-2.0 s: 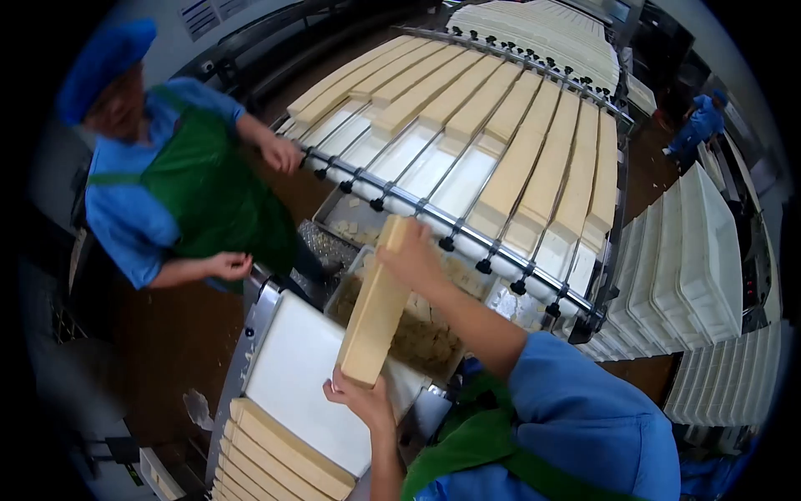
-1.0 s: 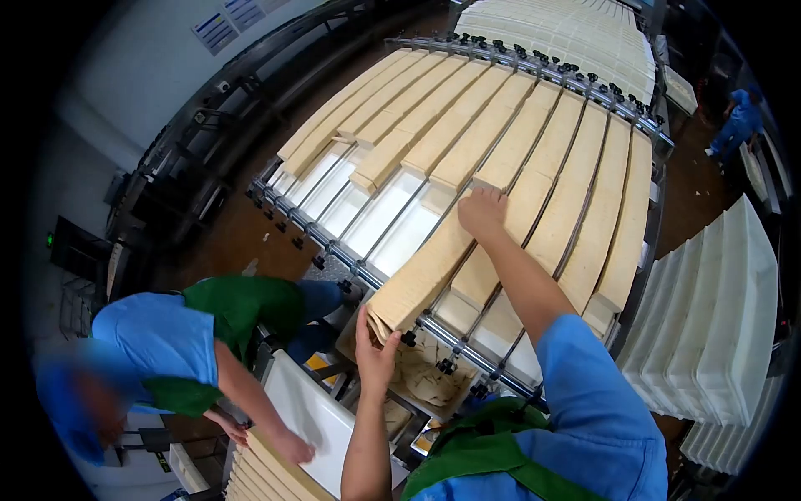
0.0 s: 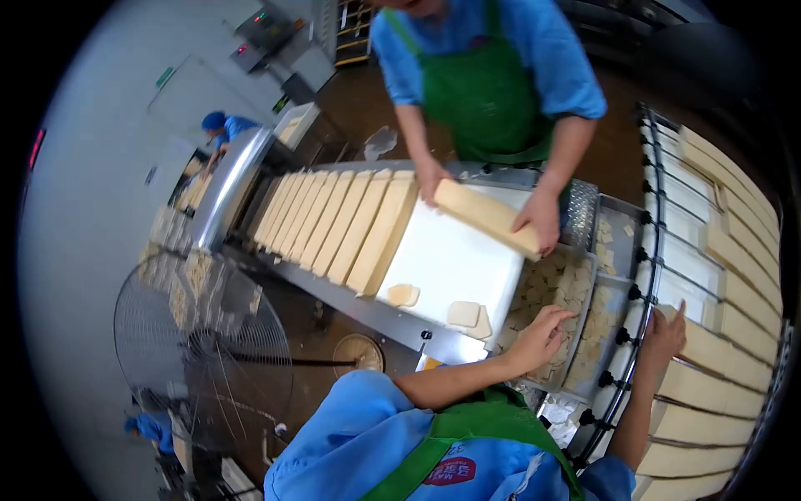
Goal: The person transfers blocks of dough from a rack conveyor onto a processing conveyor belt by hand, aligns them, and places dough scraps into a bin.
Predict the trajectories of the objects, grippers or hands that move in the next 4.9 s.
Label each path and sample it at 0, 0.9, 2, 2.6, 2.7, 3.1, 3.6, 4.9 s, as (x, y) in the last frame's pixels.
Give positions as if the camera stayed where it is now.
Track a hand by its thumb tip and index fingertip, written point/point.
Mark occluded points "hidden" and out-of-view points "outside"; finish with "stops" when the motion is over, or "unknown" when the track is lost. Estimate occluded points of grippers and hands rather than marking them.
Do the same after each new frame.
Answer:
long dough block: (383, 234) (379, 220) (501, 246) (665, 276) (670, 280) (682, 293) (702, 308) (717, 325)
small dough end slice: hidden hidden hidden hidden hidden (654, 250) (623, 288) hidden
left hand: (555, 333)/(567, 312) (389, 285)/(363, 269) (458, 282)/(446, 252) (619, 269)/(629, 233) (624, 267)/(637, 235) (647, 269)/(659, 253) (617, 299)/(626, 271) (498, 369)/(502, 367)
right hand: (656, 320)/(659, 310) (462, 245)/(472, 228) (535, 226)/(577, 232) (706, 299)/(705, 311) (709, 300)/(707, 312) (711, 303)/(719, 315) (656, 289)/(662, 278) (657, 281)/(668, 274)

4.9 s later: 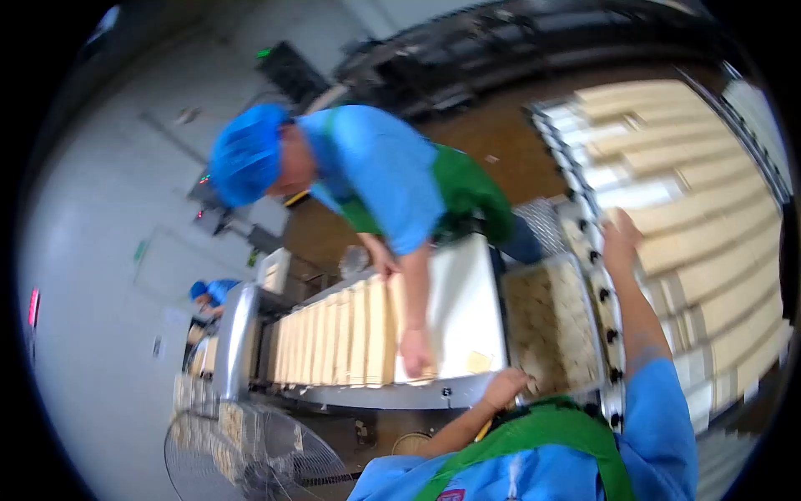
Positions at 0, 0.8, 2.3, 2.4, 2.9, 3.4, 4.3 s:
left hand: (523, 386)/(525, 382) (524, 385)/(526, 379) (526, 387)/(523, 380) (524, 385)/(522, 380) (528, 382)/(526, 378) (528, 380)/(528, 376) (430, 366)/(401, 358)
right hand: (606, 231)/(612, 218) (609, 231)/(609, 226) (610, 234)/(615, 228) (610, 234)/(618, 227) (616, 234)/(615, 225) (615, 232)/(614, 223) (435, 292)/(439, 268)

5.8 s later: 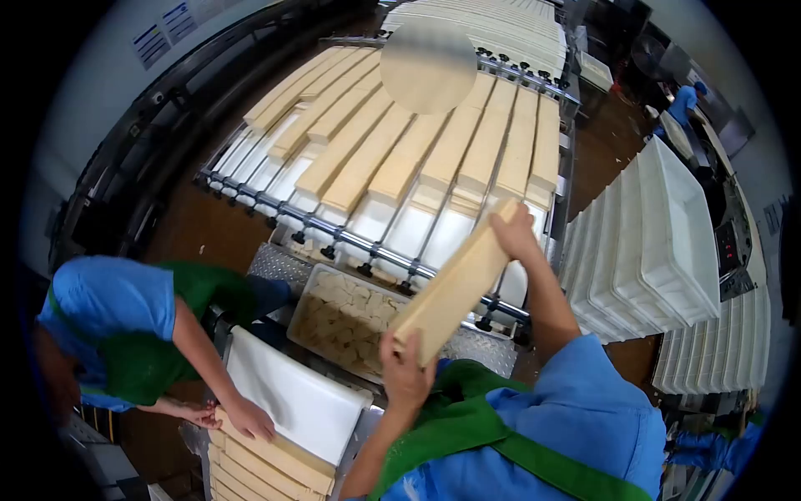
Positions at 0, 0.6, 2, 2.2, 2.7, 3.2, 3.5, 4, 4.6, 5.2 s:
long dough block: (457, 283) (532, 254) (530, 204) stops
long dough block: hidden hidden (270, 454) (270, 454) (259, 449) (269, 445) (274, 404) (304, 361) (469, 263) (496, 238)
bunch of dough scraps: hidden hidden hidden hidden hidden hidden hidden hidden (444, 309) (475, 269)
left hand: (432, 358)/(413, 333) (509, 337)/(526, 319) (382, 344)/(352, 334) (331, 411)/(304, 417) (317, 461)/(300, 469) (308, 456)/(298, 462) (313, 434)/(302, 439) (323, 395)/(307, 390) (460, 319)/(447, 303) (490, 266)/(488, 268)
right hand: (489, 217)/(515, 207) (532, 202)/(539, 197) (427, 226)/(426, 201) (360, 291)/(345, 267) (280, 413)/(262, 396) (246, 440)/(236, 418) (254, 396)/(250, 365) (295, 358)/(299, 312) (482, 233)/(496, 213) (498, 202)/(506, 202)

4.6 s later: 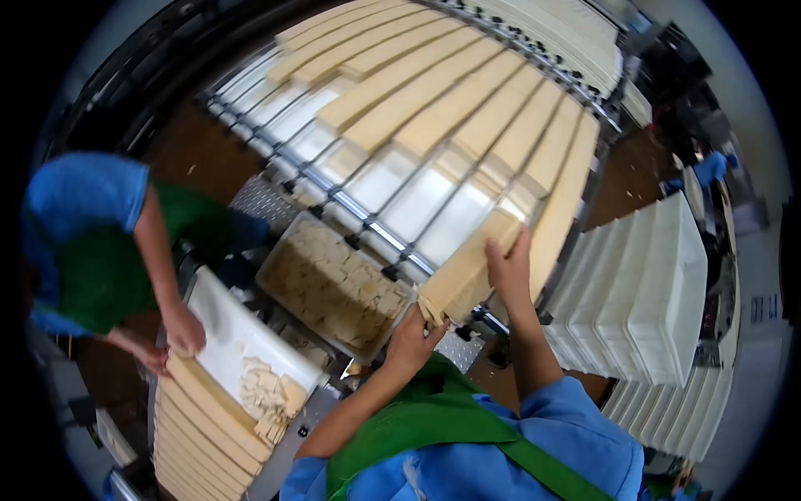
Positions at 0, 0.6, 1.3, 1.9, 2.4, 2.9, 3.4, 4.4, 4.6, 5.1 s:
long dough block: (469, 267) (501, 243) (525, 203) stops
white plastic bin: (682, 288) (682, 288) (682, 288) (682, 288) (682, 288) (682, 288) (682, 288) (667, 358) (654, 400) (556, 452)
bunch of dough scraps: (429, 308) (471, 270) (376, 282) hidden hidden hidden hidden hidden hidden hidden
small dough chunk: (179, 341) (179, 341) (179, 341) (179, 341) (197, 304) (289, 299) (302, 281) hidden hidden hidden
left hand: (444, 324)/(435, 303) (487, 272)/(484, 273) (380, 283)/(383, 276) (312, 411)/(286, 394) (222, 321)/(180, 313) (291, 316)/(281, 293) (330, 344)/(307, 325) (413, 385)/(413, 375) (445, 400)/(449, 391) (513, 434)/(505, 424)
right hand: (494, 240)/(513, 221) (514, 207)/(521, 207) (502, 245)/(513, 217) (400, 328)/(392, 308) (372, 391)/(365, 373) (477, 403)/(483, 390) (648, 359)/(634, 358) (652, 435)/(630, 425) (614, 485)/(605, 472) outside

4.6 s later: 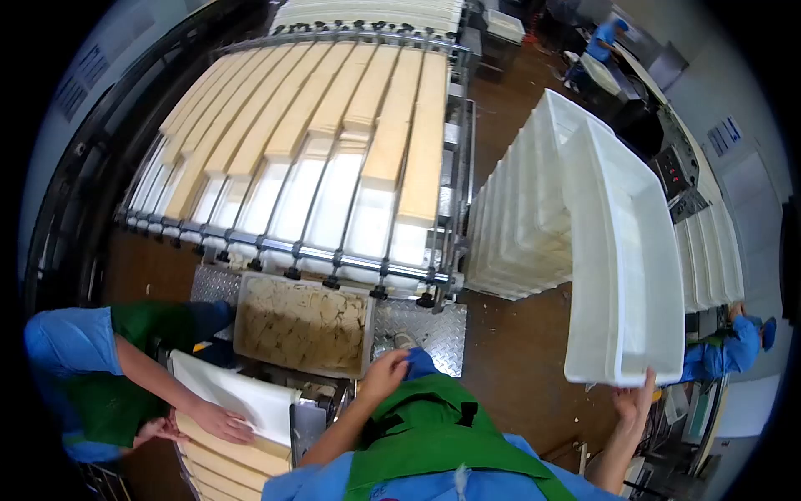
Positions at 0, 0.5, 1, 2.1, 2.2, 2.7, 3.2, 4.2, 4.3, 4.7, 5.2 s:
long dough block: (386, 153) (386, 153) (386, 153) hidden hidden hidden hidden (381, 130) (387, 122) (393, 138) (385, 139)
white plastic bin: (632, 257) (550, 370) (432, 357) (303, 322) (302, 322) (290, 322) stops
left hand: (406, 364)/(407, 354) (492, 367)/(491, 363) (408, 377)/(397, 378) (339, 377)/(329, 379) (339, 374)/(328, 378) (360, 393)/(352, 393) (364, 405)/(360, 399) (344, 348)/(341, 336) (328, 339)/(324, 328) (318, 324)/(313, 314) (327, 300)/(322, 293)
right hand: (649, 366)/(632, 359) (564, 463)/(561, 452) (541, 397)/(534, 393) (360, 325)/(361, 329) (363, 324)/(366, 327) (373, 331)/(377, 332) (401, 357)/(405, 357) (353, 175)/(357, 158) (360, 143)/(367, 126) (392, 115)/(409, 104) (365, 117)/(385, 102)

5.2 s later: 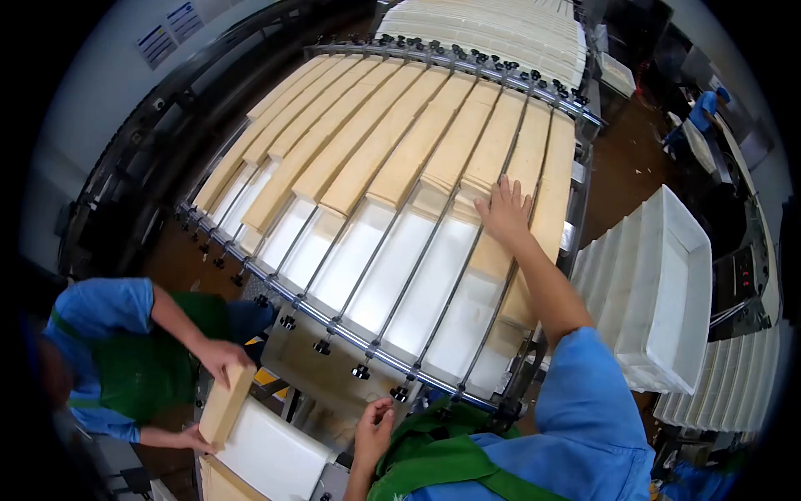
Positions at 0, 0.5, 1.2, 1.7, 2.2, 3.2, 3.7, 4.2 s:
long dough block: (498, 238) (488, 253) (486, 251) (486, 251) hidden hidden hidden hidden
long dough block: hidden (238, 500) outside outside outside (372, 364) (414, 286) (428, 275)
left hand: (392, 412)/(389, 400) (360, 438)/(356, 428) outside outside outside (382, 416)/(357, 387) (414, 360)/(401, 327) (361, 365)/(345, 335)
right hand: (482, 202)/(506, 184) (468, 276)/(482, 220) (277, 422)/(257, 407) (221, 481)/(208, 465) (214, 467)/(205, 447) (435, 241)/(457, 235) (462, 199)/(473, 190) (431, 245)/(433, 221)

